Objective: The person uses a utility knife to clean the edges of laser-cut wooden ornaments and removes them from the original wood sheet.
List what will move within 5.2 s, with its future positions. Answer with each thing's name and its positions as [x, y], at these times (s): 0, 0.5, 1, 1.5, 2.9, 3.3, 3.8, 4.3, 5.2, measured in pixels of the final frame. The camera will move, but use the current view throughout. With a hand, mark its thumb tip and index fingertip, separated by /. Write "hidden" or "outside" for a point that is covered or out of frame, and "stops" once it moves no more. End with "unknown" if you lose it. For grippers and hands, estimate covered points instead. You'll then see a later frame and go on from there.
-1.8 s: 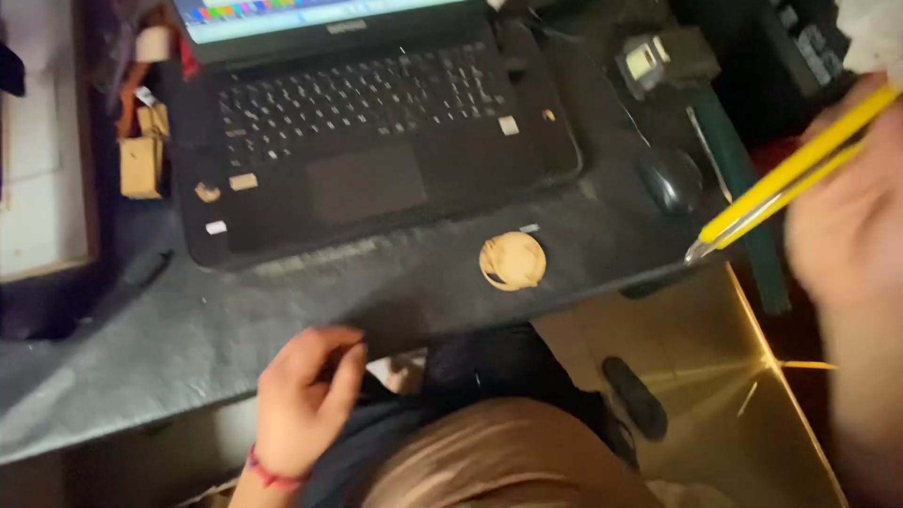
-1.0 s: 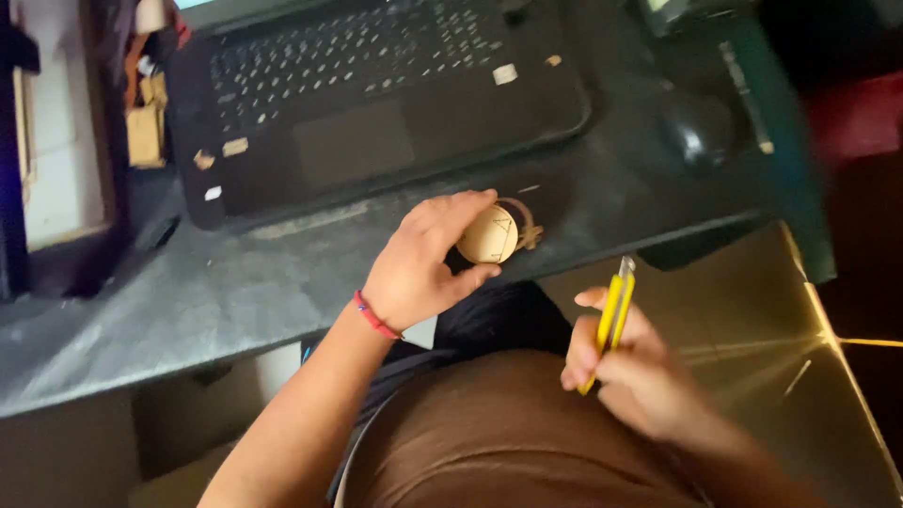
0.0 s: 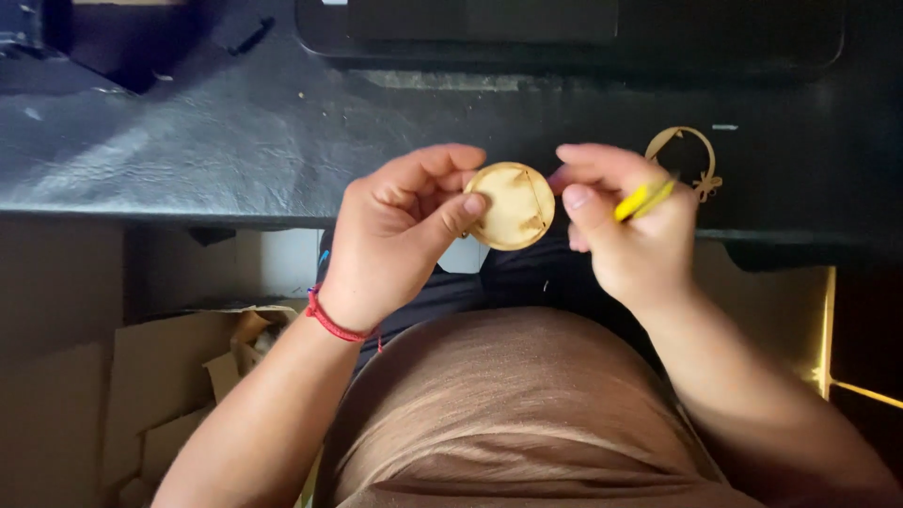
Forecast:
yellow utility knife: [645, 199] [638, 167] [655, 167] [675, 183] [660, 198] [605, 189] [585, 266] [572, 351] [562, 328]
wooden ring ornament with bow: [509, 206] [520, 186] [528, 184] [533, 191] [530, 195] [502, 169] [470, 165] stops
notched wooden cutout disc: [508, 206] [517, 186] [526, 184] [530, 191] [528, 195] [501, 168] [469, 163] stops
left hand: [481, 204]/[480, 159] [490, 183]/[492, 135] [495, 218]/[505, 176] [497, 232]/[488, 239] [495, 228]/[514, 212] [470, 188]/[480, 157] [412, 172]/[412, 150] [394, 211]/[397, 213] [547, 342]/[564, 319]
right hand: [571, 188]/[565, 154] [561, 189]/[556, 195] [574, 181]/[568, 182] [582, 195]/[582, 195] [577, 203]/[568, 218] [562, 196]/[555, 170] [599, 306]/[578, 223] [589, 372]/[559, 323] [580, 354]/[571, 358]

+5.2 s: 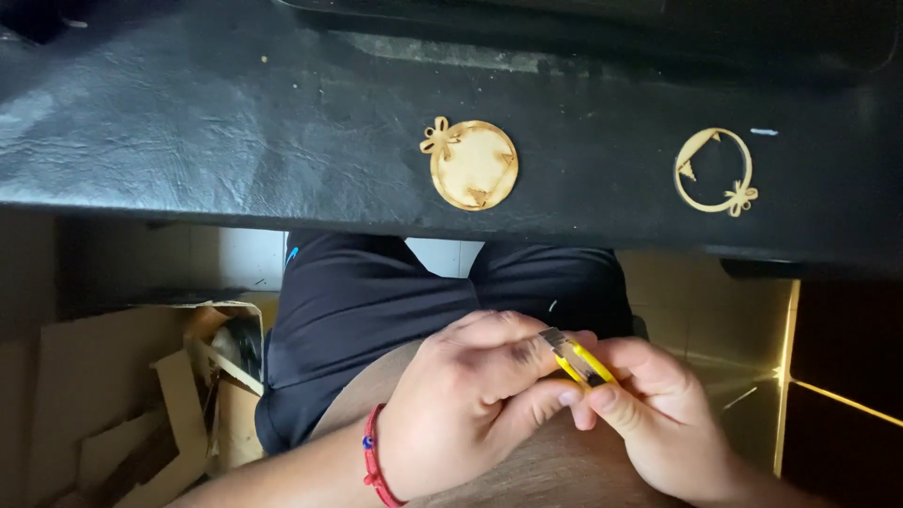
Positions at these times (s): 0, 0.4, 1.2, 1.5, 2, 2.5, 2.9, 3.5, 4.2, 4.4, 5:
yellow utility knife: [581, 365] [594, 363] [598, 231] [614, 218] [555, 170] [598, 326] [615, 478] [587, 484] [588, 487] [586, 486] [586, 474]
wooden ring ornament with bow: [473, 165] [473, 165] [473, 165] [473, 165] [479, 158] [496, 291] [559, 409] [556, 445] stops
notched wooden cutout disc: [471, 162] [471, 162] [471, 162] [471, 162] [478, 157] [494, 290] [557, 409] [553, 445] [557, 452] stops
left hand: [575, 395]/[593, 364] [588, 386]/[598, 386] [407, 216]/[432, 201] [451, 232]/[461, 192] [456, 203]/[430, 136] [494, 355]/[524, 350] [552, 486]/[595, 465] outside outside outside outside
right hand: [596, 392]/[581, 393] [599, 391]/[595, 387] [619, 257]/[598, 234] [609, 240]/[601, 183] [504, 213]/[512, 124] [526, 341]/[548, 245] [631, 453]/[632, 463] [611, 469]/[631, 483] [612, 490]/[632, 478] [596, 473]/[640, 494] [619, 463]/[642, 491]

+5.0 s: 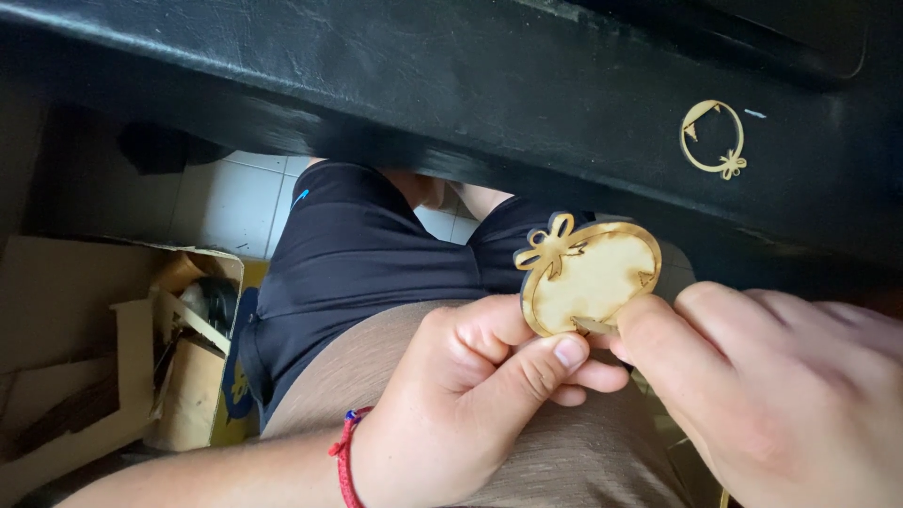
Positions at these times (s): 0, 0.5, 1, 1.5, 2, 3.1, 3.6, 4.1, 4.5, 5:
yellow utility knife: [601, 327] [601, 328] [602, 327] [603, 329] [602, 326] [685, 316] [675, 320] [679, 325] [697, 322] [654, 389]
wooden ring ornament with bow: [590, 279] [592, 280] [591, 280] [593, 281] [591, 280] [597, 278] [594, 292] [580, 286] [593, 296] [565, 408]
notched wooden cutout disc: [590, 278] [591, 278] [591, 278] [593, 280] [591, 278] [597, 278] [594, 293] [583, 287] [596, 296] [566, 408]
left hand: [581, 347]/[614, 355] [585, 350]/[615, 359] [584, 348]/[613, 357] [585, 346]/[617, 356] [585, 348]/[614, 357] [585, 336]/[592, 318] [584, 325]/[577, 323] [563, 299]/[580, 299] [574, 314]/[585, 312] [550, 403]/[567, 400]
right hand: [634, 312]/[651, 340] [625, 320]/[640, 338] [631, 323]/[634, 326] [633, 333]/[638, 322] [640, 315]/[647, 325] [639, 301]/[627, 324] [634, 312]/[645, 332] [627, 314]/[623, 316] [641, 312]/[654, 341] [604, 390]/[599, 411]

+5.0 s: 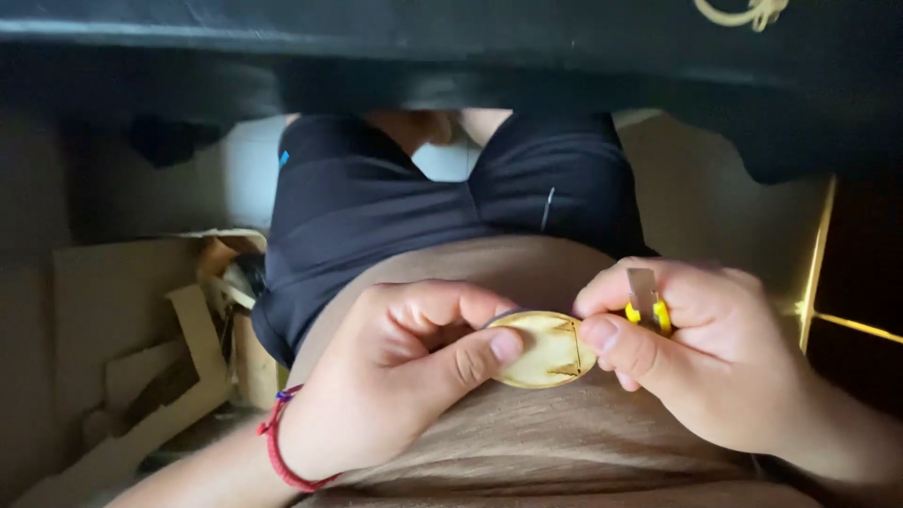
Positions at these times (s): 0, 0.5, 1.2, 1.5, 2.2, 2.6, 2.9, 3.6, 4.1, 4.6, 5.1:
yellow utility knife: [648, 313] [636, 336] [627, 355] [626, 363] [637, 329] [635, 343] [626, 369] [664, 334] [671, 298] [667, 304] [646, 325]
wooden ring ornament with bow: [539, 349] [538, 367] [536, 386] [539, 390] [536, 361] [537, 374] [535, 389] [553, 349] [567, 316] [564, 320] [539, 321]
notched wooden cutout disc: [539, 349] [541, 367] [541, 386] [544, 390] [549, 367] [550, 380] [553, 416] [557, 365] [585, 339] [578, 341] [549, 341]
left hand: [513, 347]/[538, 341] [518, 366]/[538, 348] [517, 364]/[530, 362] [522, 368]/[531, 363] [525, 370]/[536, 362] [545, 402]/[523, 378] [554, 383]/[509, 403] [471, 353]/[512, 358] [526, 377]/[532, 350] [515, 374]/[517, 338] [484, 318]/[498, 291]
right hand: [588, 322]/[589, 344] [590, 344]/[583, 352] [585, 366]/[572, 367] [587, 372]/[568, 375] [593, 334]/[596, 354] [587, 340]/[596, 364] [587, 361]/[601, 364] [625, 327]/[614, 330] [633, 293]/[610, 301] [628, 303]/[606, 290] [606, 328]/[577, 282]

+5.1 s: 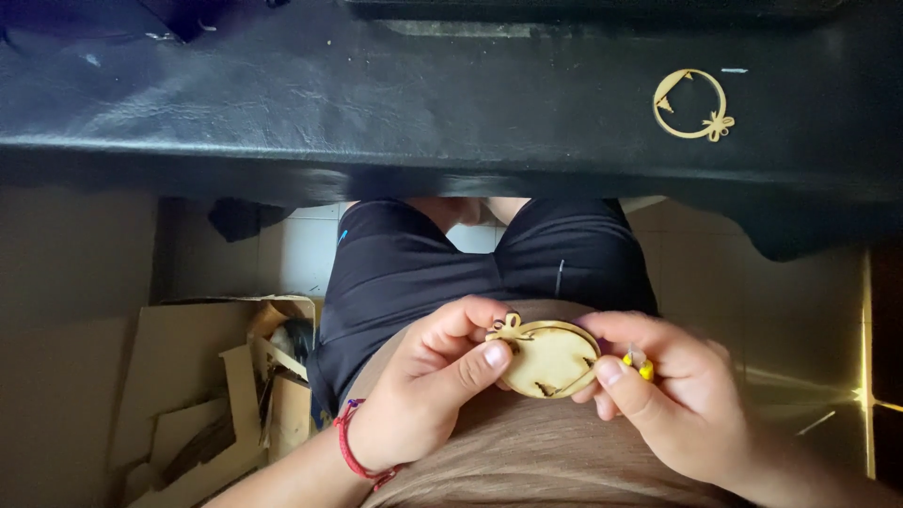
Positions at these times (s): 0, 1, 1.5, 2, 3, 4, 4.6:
yellow utility knife: [638, 365] [639, 358] [626, 364] [796, 291] [664, 122] [634, 314] [637, 321]
wooden ring ornament with bow: [547, 358] [542, 349] [550, 329] [515, 304] [525, 298] [538, 332] [541, 331]
wooden ring ornament with bow: [690, 103] [690, 103] [690, 103] [690, 103] [630, 102] [575, 100] [575, 100]
notched wooden cutout disc: [547, 360] [542, 354] [555, 352] [677, 266] [831, 59] stops
left hand: [503, 351]/[514, 331] [498, 341]/[513, 324] [508, 336]/[520, 320] [486, 310]/[494, 306] [503, 329]/[507, 315] [508, 326]/[514, 292] [499, 316]/[505, 288]
right hand: [605, 366]/[580, 330] [574, 364]/[574, 319] [565, 359]/[573, 307] [706, 273]/[730, 286] [632, 140]/[646, 86] [580, 318]/[589, 343] [587, 323]/[601, 350]

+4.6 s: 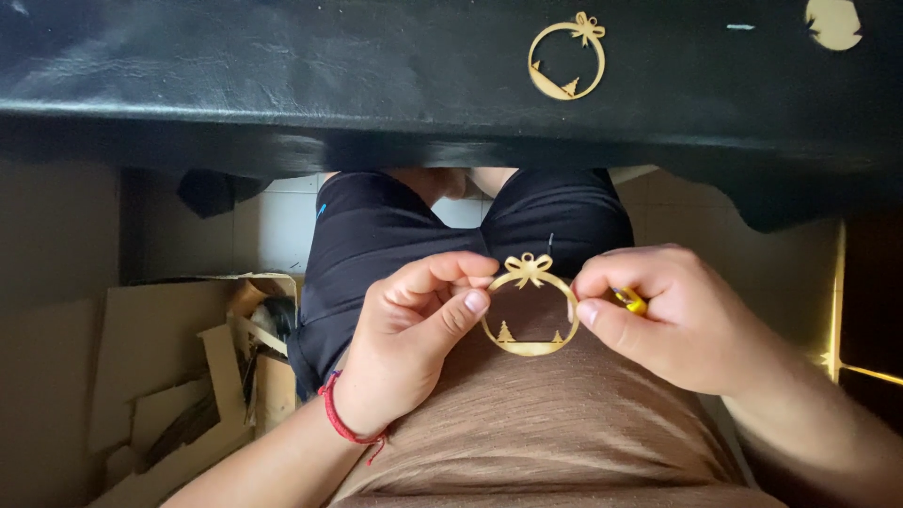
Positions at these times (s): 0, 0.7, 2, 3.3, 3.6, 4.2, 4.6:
yellow utility knife: [629, 301] [647, 290] [680, 293] [637, 113] [578, 94] [572, 207] [744, 50]
wooden ring ornament with bow: [529, 313] [545, 297] [556, 284] [406, 77] [411, 62] stops
wooden ring ornament with bow: [566, 61] [566, 61] [566, 61] [566, 61] [574, 56] [561, 132] [639, 43]
left hand: [484, 298]/[491, 267] [533, 361]/[538, 307] [504, 311]/[509, 310] [372, 105]/[371, 149] [377, 90]/[365, 117] [511, 110]/[532, 93] [602, 14]/outside
right hand: [577, 304]/[591, 331] [591, 288]/[592, 309] [609, 285]/[615, 312] [600, 115]/[612, 73] [564, 97]/[567, 80] [556, 169]/[554, 171] [684, 30]/[692, 18]

